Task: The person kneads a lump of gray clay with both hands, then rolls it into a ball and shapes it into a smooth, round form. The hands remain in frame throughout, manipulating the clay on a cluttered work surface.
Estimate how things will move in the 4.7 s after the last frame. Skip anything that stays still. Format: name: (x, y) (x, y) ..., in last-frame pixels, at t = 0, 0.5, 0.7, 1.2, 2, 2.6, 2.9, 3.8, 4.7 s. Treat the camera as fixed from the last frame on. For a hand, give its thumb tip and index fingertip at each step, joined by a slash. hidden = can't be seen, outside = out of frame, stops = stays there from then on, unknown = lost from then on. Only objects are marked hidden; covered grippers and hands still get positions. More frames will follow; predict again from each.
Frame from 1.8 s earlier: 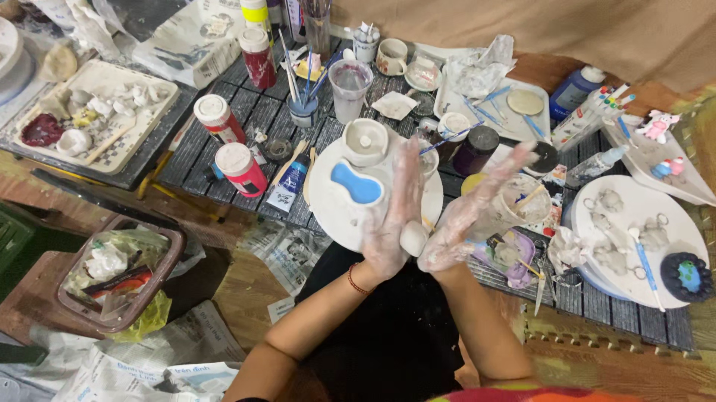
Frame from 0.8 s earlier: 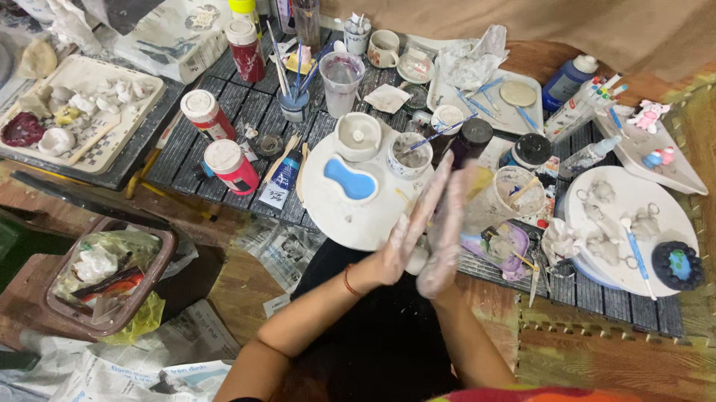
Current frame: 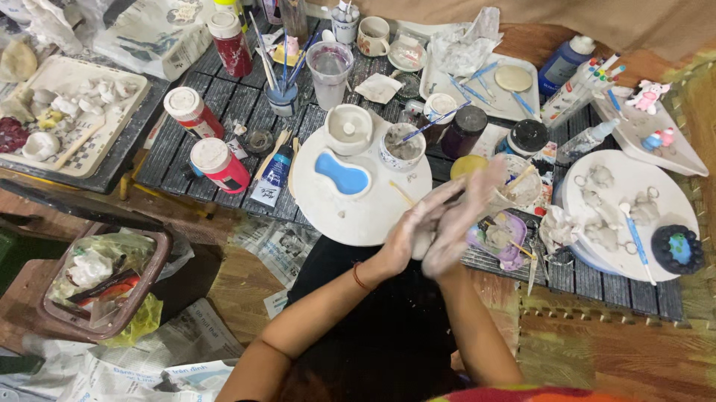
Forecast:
lump of gray clay: (423, 241) (422, 240) (421, 239) (402, 247) (423, 245) (389, 246) (415, 239) (404, 236) hidden
left hand: (420, 201)/(459, 182) (398, 199)/(422, 199) (402, 215)/(410, 173) (405, 215)/(414, 152) (414, 257)/(411, 182) (345, 191)/(371, 141) (357, 220)/(393, 157) (339, 191)/(400, 162) (336, 194)/(393, 177)
right hand: (461, 249)/(479, 175) (422, 217)/(405, 214) (452, 219)/(429, 199) (429, 258)/(420, 190) (463, 223)/(483, 169) (386, 271)/(410, 207) (393, 234)/(423, 174) (382, 266)/(383, 179) (378, 285)/(382, 227)

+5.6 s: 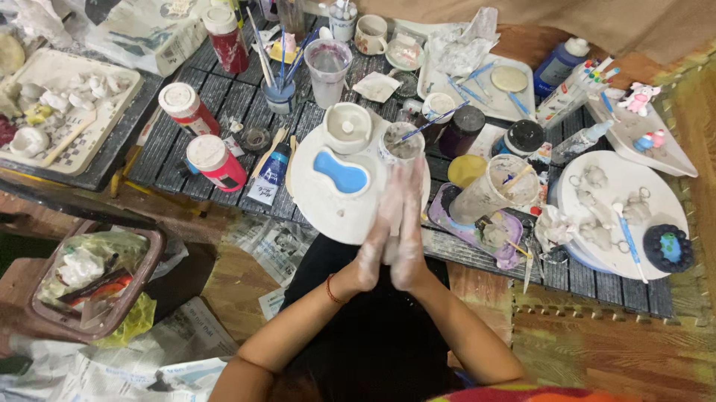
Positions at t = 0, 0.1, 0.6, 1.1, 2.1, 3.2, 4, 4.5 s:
lump of gray clay: (390, 250) (395, 249) (391, 240) (388, 232) (407, 243) (414, 245) (411, 235) (419, 245)
left hand: (376, 233)/(393, 182) (374, 237)/(421, 198) (420, 253)/(447, 201) (344, 190)/(390, 157) (388, 186)/(430, 188) (401, 191)/(451, 190) (395, 187)/(438, 167) (404, 189)/(453, 187)
right hand: (412, 242)/(405, 170) (425, 239)/(403, 188) (454, 234)/(416, 199) (472, 225)/(479, 160) (412, 207)/(420, 172) (420, 233)/(437, 204) (445, 209)/(447, 159) (470, 233)/(463, 178)

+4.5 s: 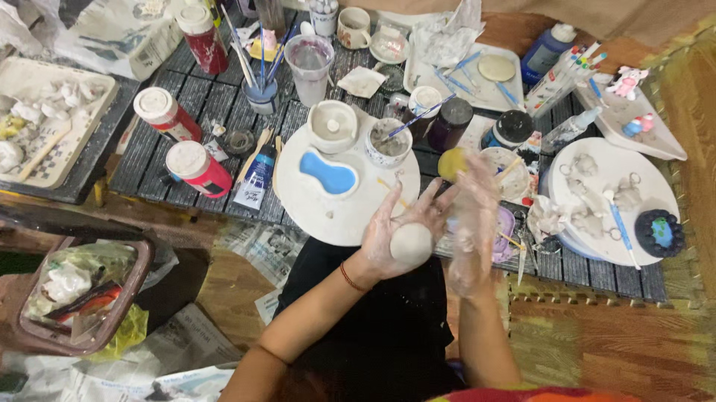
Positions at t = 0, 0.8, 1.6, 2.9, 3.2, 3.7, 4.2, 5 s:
left hand: (393, 187)/(443, 183) (399, 210)/(421, 176) (412, 236)/(428, 217) (412, 266)/(427, 237) (415, 265)/(430, 234) (414, 262)/(426, 234) (412, 254)/(423, 243) (372, 207)/(407, 185)
right hand: (457, 233)/(448, 176) (430, 239)/(420, 214) (398, 252)/(426, 206) (399, 288)/(394, 232) (403, 277)/(391, 233) (401, 267)/(396, 228) (413, 268)/(411, 225) (423, 231)/(424, 232)

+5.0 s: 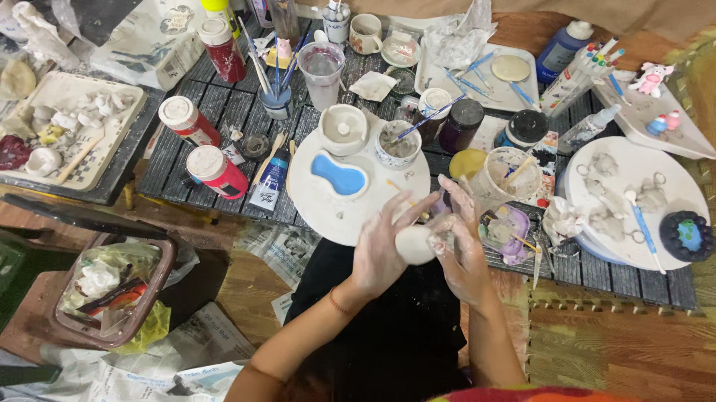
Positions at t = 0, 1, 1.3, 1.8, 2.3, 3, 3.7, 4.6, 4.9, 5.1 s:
lump of gray clay: (416, 245) (437, 254) (443, 257) (407, 262) (405, 262) (403, 262) (407, 265) (413, 279) (414, 271) (411, 267)
left hand: (378, 212)/(412, 190) (398, 217)/(429, 191) (405, 206)/(451, 198) (389, 211)/(432, 191) (405, 209)/(450, 205) (391, 197)/(436, 207) (387, 199)/(442, 208) (394, 205)/(451, 216) (388, 204)/(444, 213) (384, 203)/(439, 210)
right hand: (428, 235)/(430, 236) (394, 240)/(408, 194) (460, 220)/(458, 155) (386, 238)/(411, 179) (367, 256)/(373, 220) (390, 290)/(390, 233) (402, 289)/(405, 239) (403, 300)/(400, 259) (398, 291)/(402, 249) (391, 284)/(401, 244)

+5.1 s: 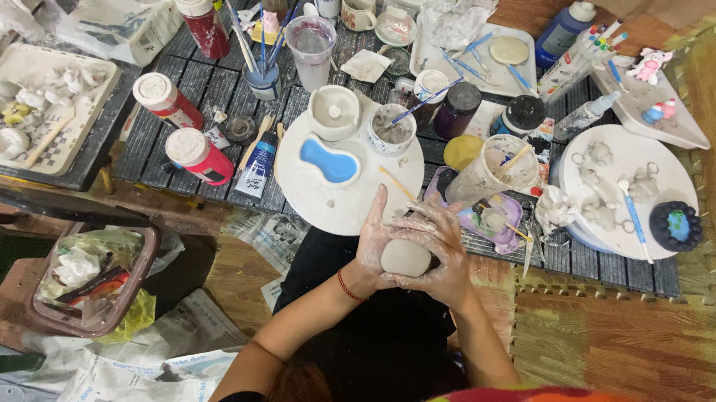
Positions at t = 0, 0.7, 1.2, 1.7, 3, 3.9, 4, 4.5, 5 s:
lump of gray clay: (406, 257) (402, 258) (401, 256) (395, 241) (408, 245) (446, 233) (443, 229) (416, 214) (411, 212)
left hand: (379, 189)/(436, 198) (359, 186)/(434, 174) (338, 199)/(414, 154) (339, 187)/(404, 144) (387, 203)/(414, 177) (435, 244)/(437, 204) (435, 249)/(434, 209) (415, 225)/(395, 169) (388, 216)/(399, 186)
right hand: (385, 274)/(396, 234) (395, 280)/(407, 233) (394, 278)/(421, 225) (391, 268)/(431, 228) (418, 207)/(405, 164) (516, 211)/(486, 149) (497, 203)/(488, 151) (455, 209)/(447, 192) (415, 213)/(425, 195)

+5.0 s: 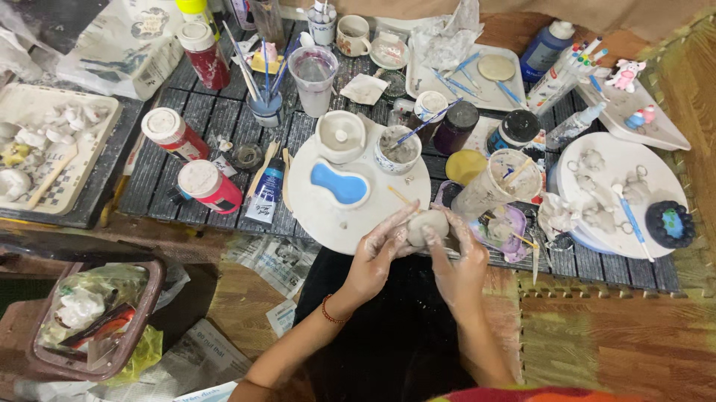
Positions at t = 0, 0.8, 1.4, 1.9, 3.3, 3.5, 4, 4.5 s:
lump of gray clay: (427, 229) (399, 227) (383, 237) (395, 244) (381, 233) (365, 225) (353, 239) (395, 240)
left hand: (405, 235)/(413, 205) (385, 224)/(392, 208) (363, 206)/(398, 187) (375, 215)/(391, 183) (352, 202)/(386, 166) (308, 194)/(357, 156) (321, 190)/(365, 155) (337, 197)/(376, 160)
right hand: (431, 230)/(439, 212) (406, 237)/(410, 211) (398, 246)/(387, 220) (411, 221)/(396, 167) (410, 191)/(398, 167) (371, 225)/(372, 200) (430, 278)/(421, 208) (433, 217)/(403, 147)

